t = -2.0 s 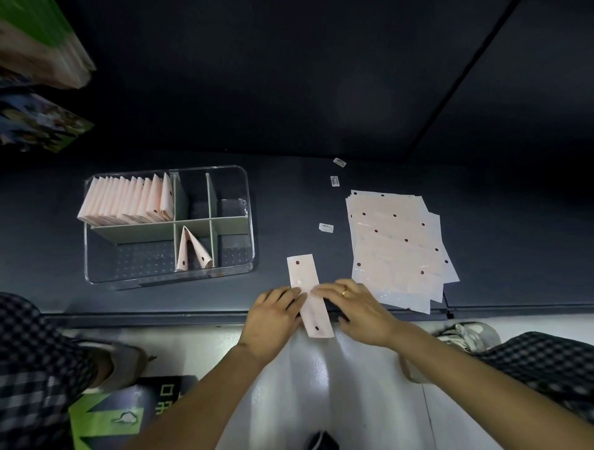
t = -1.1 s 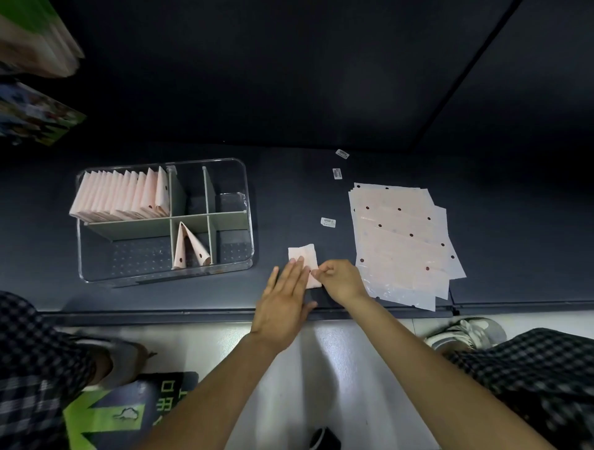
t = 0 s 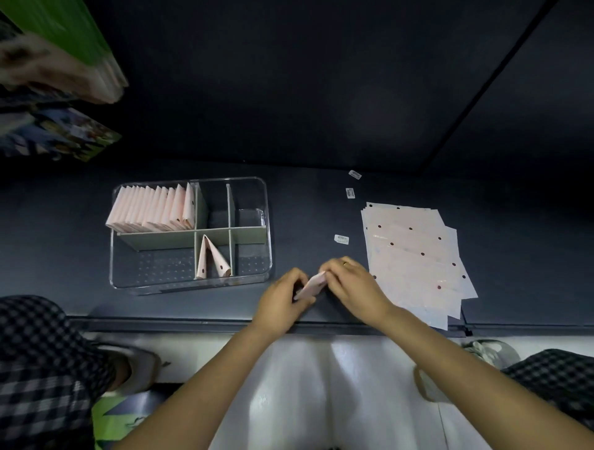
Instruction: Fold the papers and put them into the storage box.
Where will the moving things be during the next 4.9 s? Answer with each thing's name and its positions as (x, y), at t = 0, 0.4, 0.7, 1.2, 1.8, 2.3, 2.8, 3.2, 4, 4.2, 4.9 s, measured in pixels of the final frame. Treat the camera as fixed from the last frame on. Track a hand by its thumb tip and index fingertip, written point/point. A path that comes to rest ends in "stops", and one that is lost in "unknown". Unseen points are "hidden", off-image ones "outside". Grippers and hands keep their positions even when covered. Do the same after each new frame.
pink dotted paper bag: (313, 286) (272, 245) (253, 243) (217, 239) (210, 256) (220, 255) stops
pink dotted paper bag: (409, 275) (409, 275) (409, 275) (409, 275) (409, 275) (409, 275) (404, 279) (398, 290) (350, 292) (347, 294) (343, 293)
left hand: (313, 298)/(307, 287) (260, 269)/(257, 267) (244, 276)/(229, 263) (207, 279)/(196, 270) (207, 272)/(205, 250) (300, 323)/(306, 309) (331, 319)/(338, 297) (351, 334)/(361, 305) (319, 295)/(320, 294) (321, 292)/(326, 289) (326, 361)/(325, 315)
right hand: (327, 276)/(322, 275) (251, 255)/(253, 269) (259, 237)/(263, 244) (220, 240)/(222, 239) (241, 257)/(234, 248) (389, 327)/(392, 306) (375, 321)/(375, 316) (392, 320)/(393, 317) (371, 288)/(360, 292) (375, 283)/(374, 283) (369, 271)/(370, 272)

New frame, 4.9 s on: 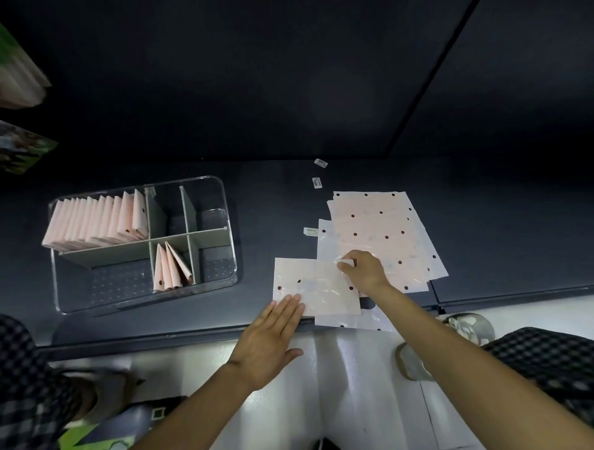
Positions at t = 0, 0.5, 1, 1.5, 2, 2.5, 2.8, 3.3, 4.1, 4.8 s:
pink dotted paper bag: (316, 287) (315, 287) (317, 286) (316, 272) (315, 269) (315, 269) (317, 269) (314, 271) (281, 279) (284, 279)
left hand: (303, 359)/(298, 311) (305, 346)/(303, 300) (304, 328)/(297, 298) (282, 274)/(278, 270) (318, 303)/(307, 262) (316, 303)/(308, 261) (317, 307)/(307, 262) (316, 303)/(305, 259) (275, 294)/(270, 294) (293, 313)/(285, 275)
right hand: (341, 261)/(342, 262) (332, 344)/(334, 300) (352, 326)/(352, 319) (343, 272)/(355, 278) (346, 265)/(359, 274) (308, 290)/(318, 258) (343, 263)/(349, 249) (338, 267)/(337, 265) (291, 301)/(290, 285) (296, 285)/(299, 267)

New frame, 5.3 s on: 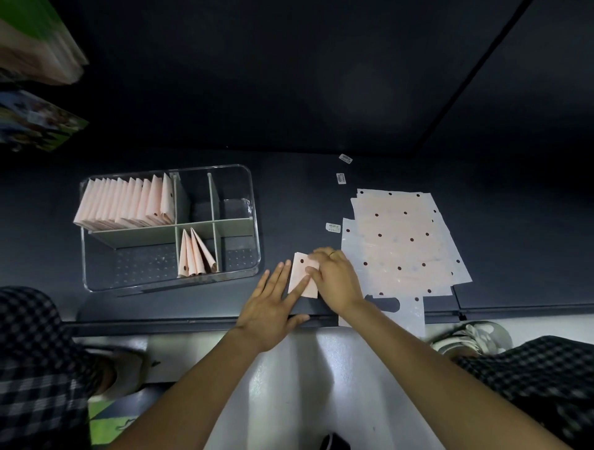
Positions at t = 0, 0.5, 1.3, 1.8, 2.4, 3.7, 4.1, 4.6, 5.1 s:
pink dotted paper bag: (304, 275) (316, 294) (253, 274) (230, 240) (201, 247) (207, 250) stops
pink dotted paper bag: (381, 276) (381, 276) (381, 276) (381, 276) (381, 276) (365, 281) (358, 280) stops
left hand: (308, 311)/(306, 270) (301, 289)/(298, 268) (241, 262)/(245, 266) (204, 241)/(206, 233) (188, 259)/(188, 258) (320, 338)/(322, 285) (324, 295)/(312, 256) (338, 338)/(333, 293) (338, 332)/(341, 290)
right hand: (309, 262)/(310, 249) (317, 276)/(317, 264) (252, 267)/(251, 271) (236, 231)/(236, 239) (208, 243)/(209, 244) (352, 316)/(348, 317) (361, 261)/(362, 257) (358, 250)/(361, 245) (345, 335)/(356, 292)

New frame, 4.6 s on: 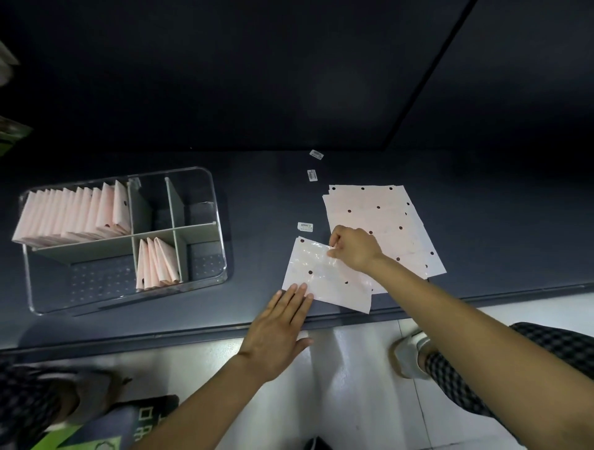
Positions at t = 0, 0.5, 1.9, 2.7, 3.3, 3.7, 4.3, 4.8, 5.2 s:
pink dotted paper bag: (329, 276) (331, 275) (328, 276) (314, 288) (313, 281) (315, 279) (315, 280) (311, 281) (293, 308)
left hand: (313, 341)/(307, 295) (312, 335)/(313, 291) (303, 305)/(305, 283) (284, 292)/(285, 296) (319, 318)/(309, 273) (318, 318)/(306, 270) (317, 322)/(321, 281) (311, 314)/(314, 282) (278, 353)/(286, 322)
right hand: (331, 249)/(334, 243) (320, 337)/(330, 292) (336, 314)/(340, 305) (332, 313)/(332, 298) (338, 275)/(359, 284) (348, 270)/(358, 264) (342, 280)/(341, 263) (333, 281)/(331, 276) (297, 326)/(302, 326)

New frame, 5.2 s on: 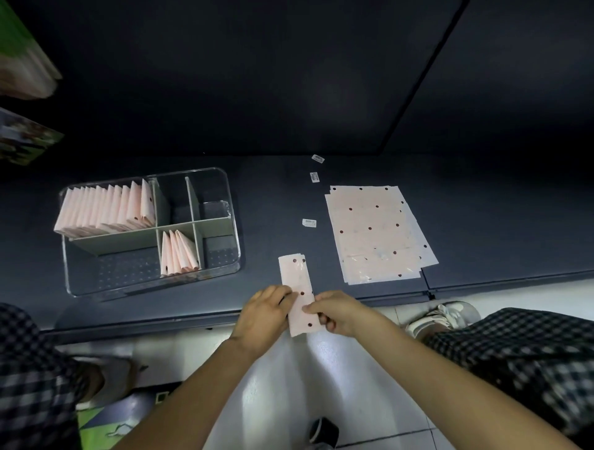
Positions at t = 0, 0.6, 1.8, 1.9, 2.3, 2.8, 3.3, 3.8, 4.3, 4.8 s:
pink dotted paper bag: (300, 294) (298, 281) (298, 277) (297, 278) (296, 278) (288, 279) (263, 268) (216, 239) (196, 235) (183, 248)
left hand: (287, 335)/(294, 307) (282, 293)/(280, 293) (302, 313)/(299, 268) (292, 316)/(289, 270) (285, 317)/(283, 272) (282, 289)/(266, 260) (247, 261)/(246, 259) (186, 234)/(186, 238) (196, 263)/(184, 262) (183, 268)/(176, 252)
right hand: (305, 310)/(309, 309) (304, 294)/(306, 293) (290, 304)/(299, 265) (292, 307)/(299, 267) (298, 263)/(295, 249) (299, 271)/(303, 270) (269, 258)/(266, 258) (227, 234)/(224, 241) (204, 235)/(200, 237) (193, 252)/(193, 256)

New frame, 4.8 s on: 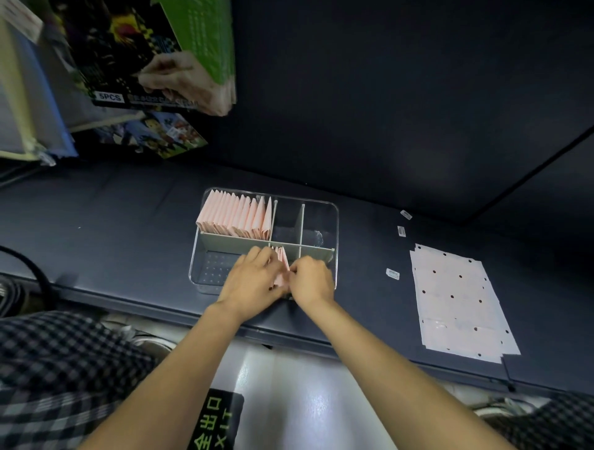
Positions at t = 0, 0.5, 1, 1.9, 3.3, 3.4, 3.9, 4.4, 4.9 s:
pink dotted paper bag: (283, 265) (292, 274) stops
pink dotted paper bag: (456, 303) (456, 303) (455, 306) (405, 324) (376, 318) (379, 318) (377, 319) (376, 319) (377, 324)
left hand: (288, 285)/(281, 268) (310, 286)/(299, 273) (362, 365)/(363, 332) (382, 358)/(385, 332) (373, 381)/(368, 330) (371, 380)/(367, 330) (356, 371)/(357, 326) (364, 356)/(360, 327) (352, 320)/(351, 320)
right hand: (298, 273)/(294, 276) (380, 305)/(380, 296) (434, 339)/(432, 341) (382, 342)/(379, 345) (408, 303)/(409, 293) (378, 340)/(382, 318) (403, 365)/(406, 354) (385, 342)/(387, 346) (397, 354)/(392, 336)

